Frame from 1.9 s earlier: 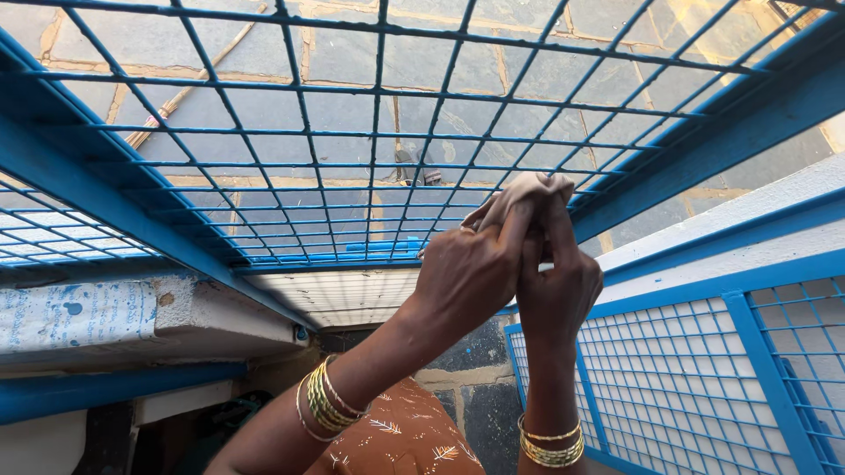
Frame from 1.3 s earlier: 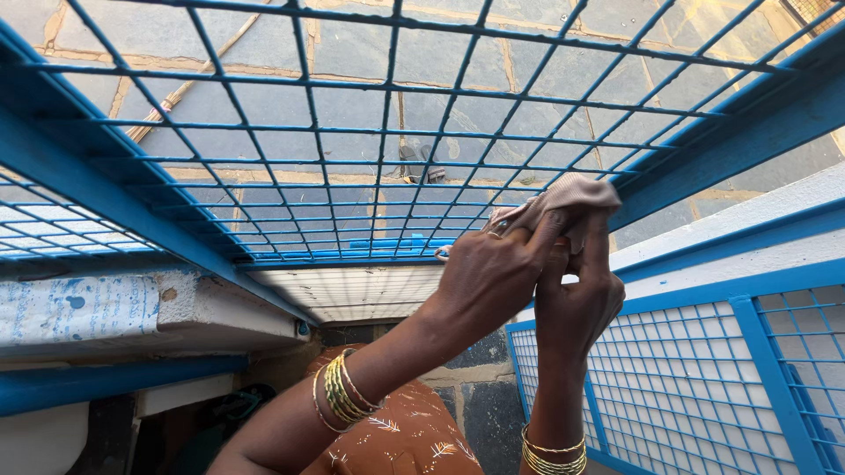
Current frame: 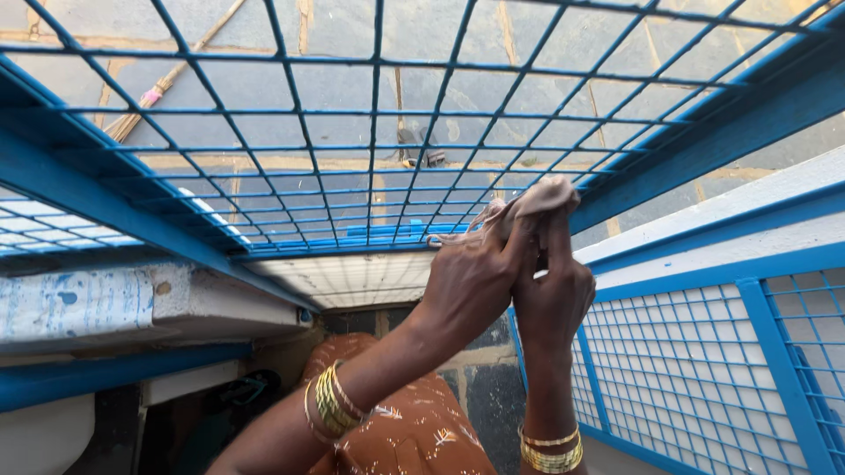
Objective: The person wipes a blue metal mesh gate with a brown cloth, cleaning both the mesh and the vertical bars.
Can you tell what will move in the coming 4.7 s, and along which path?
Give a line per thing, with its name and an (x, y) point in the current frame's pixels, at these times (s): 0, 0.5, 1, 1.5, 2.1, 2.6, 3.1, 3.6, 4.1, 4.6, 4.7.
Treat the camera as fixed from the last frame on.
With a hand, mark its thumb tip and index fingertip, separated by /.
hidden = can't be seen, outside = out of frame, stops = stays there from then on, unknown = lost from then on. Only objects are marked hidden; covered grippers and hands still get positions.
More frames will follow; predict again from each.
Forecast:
brown cloth: (541, 201) (530, 207) (509, 195) (500, 200) (480, 182) (463, 194) (438, 172) (429, 169) (390, 170) (387, 179) (385, 178)
left hand: (521, 241)/(529, 185) (505, 262)/(515, 211) (510, 240)/(508, 190) (500, 241)/(494, 196) (481, 234)/(475, 180) (468, 242)/(458, 190) (442, 224)/(425, 173) (435, 228)/(414, 171) (391, 233)/(372, 177) (391, 238)/(369, 185) (390, 237)/(369, 184)
right hand: (523, 229)/(567, 190) (516, 241)/(546, 205) (502, 229)/(533, 185) (495, 238)/(521, 194) (477, 227)/(504, 179) (465, 239)/(484, 189) (443, 215)/(459, 167) (436, 217)/(450, 167) (397, 223)/(407, 171) (387, 229)/(403, 179) (390, 227)/(404, 178)

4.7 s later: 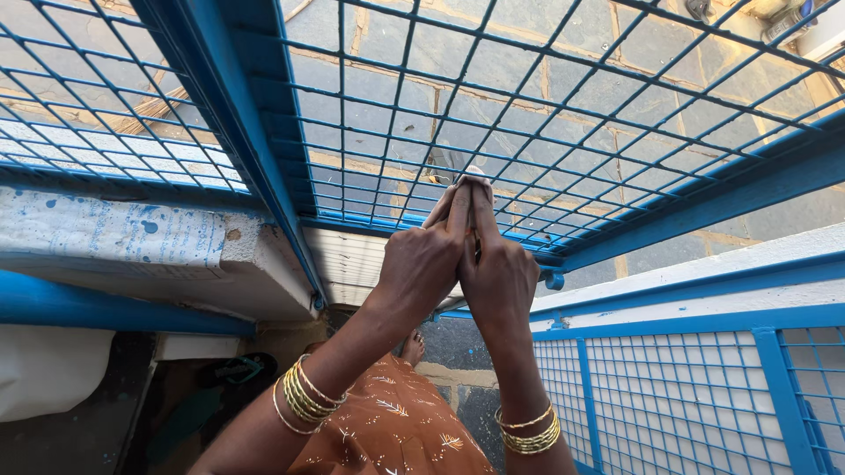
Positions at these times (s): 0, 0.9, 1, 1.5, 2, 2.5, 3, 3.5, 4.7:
brown cloth: (470, 183) (427, 189) (428, 183) (417, 186) (386, 162) (385, 200) (383, 227) (378, 244) (399, 223)
left hand: (460, 238)/(454, 185) (428, 248)/(419, 187) (430, 242)/(417, 185) (417, 248)/(405, 186) (390, 217)/(365, 160) (391, 243)/(373, 193) (387, 264)/(375, 221) (379, 284)/(366, 239) (412, 267)/(391, 219)
right hand: (465, 228)/(486, 186) (429, 241)/(444, 198) (433, 235)/(445, 193) (418, 241)/(432, 194) (388, 216)/(397, 166) (385, 241)/(391, 203) (385, 265)/(390, 230) (383, 285)/(389, 245) (409, 259)/(412, 225)

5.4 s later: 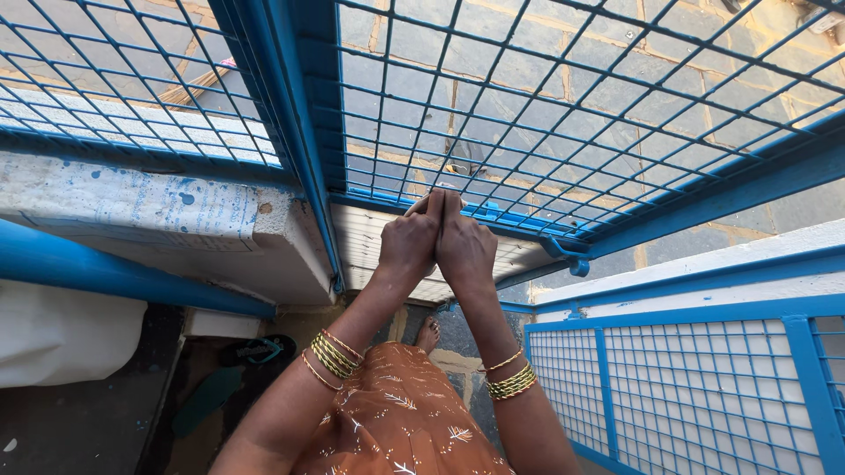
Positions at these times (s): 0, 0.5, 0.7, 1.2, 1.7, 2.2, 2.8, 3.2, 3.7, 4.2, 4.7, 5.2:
brown cloth: (433, 197) (435, 206) (434, 213) (432, 221) (462, 233) (454, 230) (334, 201) (344, 207) (398, 219) (487, 236) (543, 250) (567, 260)
left hand: (439, 224)/(432, 202) (430, 243)/(430, 196) (422, 251)/(424, 211) (419, 264)/(420, 220) (446, 275)/(452, 230) (441, 274)/(434, 231) (347, 241)/(310, 205) (364, 247)/(327, 206) (426, 253)/(391, 214) (509, 268)/(477, 231) (563, 282)/(537, 246) (593, 285)/(576, 247)
right hand: (443, 214)/(450, 206) (436, 238)/(453, 203) (434, 246)/(448, 214) (429, 255)/(445, 228) (459, 260)/(488, 229) (451, 264)/(471, 230) (354, 246)/(352, 200) (368, 242)/(362, 200) (432, 255)/(422, 212) (514, 271)/(510, 225) (567, 283)/(563, 238) (606, 286)/(594, 252)

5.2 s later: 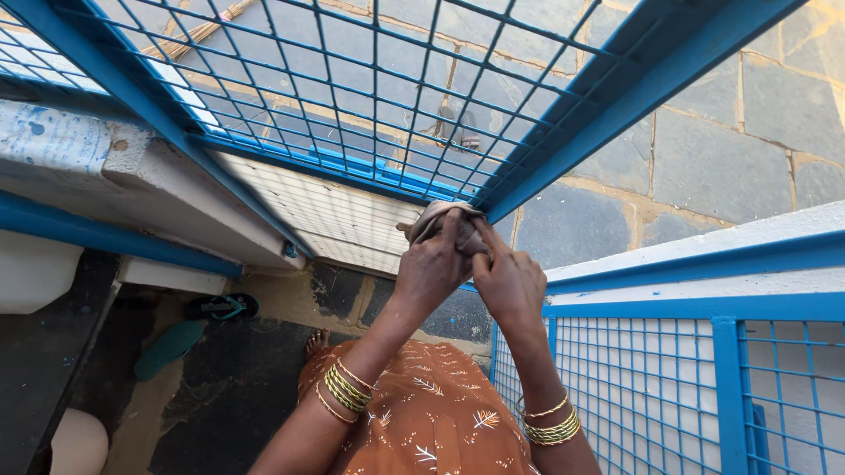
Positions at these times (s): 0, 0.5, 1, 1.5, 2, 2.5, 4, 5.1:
brown cloth: (446, 223) (452, 232) (450, 244) (455, 244) (440, 216) (428, 233) (390, 217) (386, 210)
left hand: (470, 253)/(453, 208) (466, 242)/(461, 220) (453, 249)/(454, 232) (463, 260)/(457, 238) (456, 249)/(455, 205) (437, 238)/(442, 210) (393, 121)/(399, 99) (395, 106)/(410, 83)
right hand: (484, 256)/(482, 220) (475, 251)/(477, 223) (476, 271)/(468, 244) (475, 275)/(484, 266) (458, 245)/(472, 209) (441, 256)/(447, 218) (384, 228)/(394, 206) (395, 210)/(399, 189)

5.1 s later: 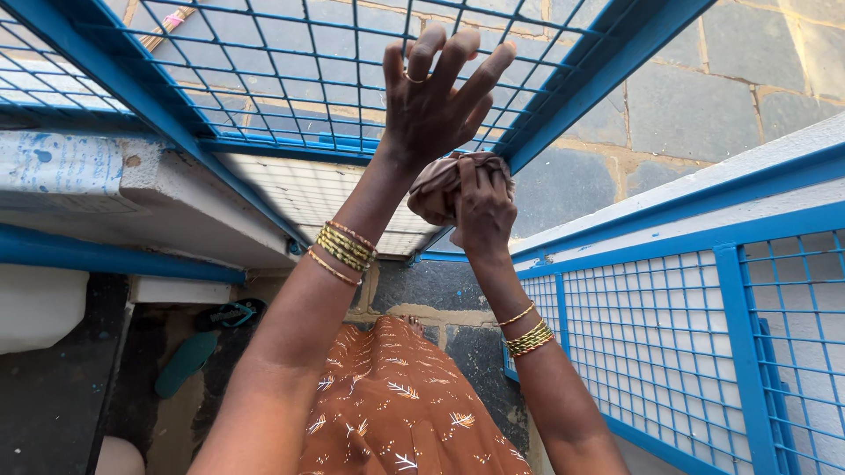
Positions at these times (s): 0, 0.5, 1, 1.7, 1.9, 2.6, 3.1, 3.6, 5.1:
brown cloth: (452, 185) (443, 191) (446, 189) (458, 198) (501, 160) (504, 110) (500, 119) (481, 121) (461, 92)
left hand: (471, 75)/(503, 48) (469, 76)/(499, 54) (463, 75)/(494, 52) (467, 76)/(491, 47) (464, 74)/(489, 44) (492, 96)/(496, 42) (473, 98)/(490, 48) (402, 45)/(424, 9) (427, 66)/(417, 8)
right hand: (458, 183)/(464, 161) (454, 190)/(461, 171) (457, 191)/(462, 175) (474, 196)/(492, 182) (510, 178)/(543, 152) (453, 89)/(507, 60) (442, 114)/(488, 75) (442, 124)/(490, 89) (418, 84)/(462, 44)

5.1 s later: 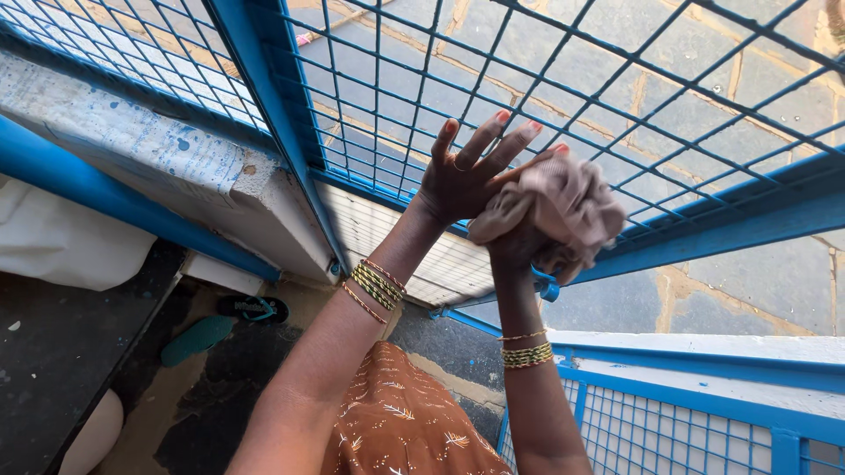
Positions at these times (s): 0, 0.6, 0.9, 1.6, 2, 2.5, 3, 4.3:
brown cloth: (557, 211) (505, 250) (565, 251) (572, 199) (524, 227) (478, 252) (470, 144) (509, 281)
left hand: (539, 186)/(551, 143) (539, 173)/(561, 147) (533, 171)/(558, 145) (532, 196)/(535, 150) (410, 145)/(419, 92) (420, 141)/(421, 87) (415, 131)/(413, 95) (418, 145)/(424, 96)
right hand: (520, 190)/(574, 172) (480, 227)/(522, 208) (539, 251)/(610, 228) (510, 194)/(573, 167) (488, 209)/(543, 175) (423, 241)/(464, 205) (424, 156)/(485, 105) (478, 271)/(516, 247)

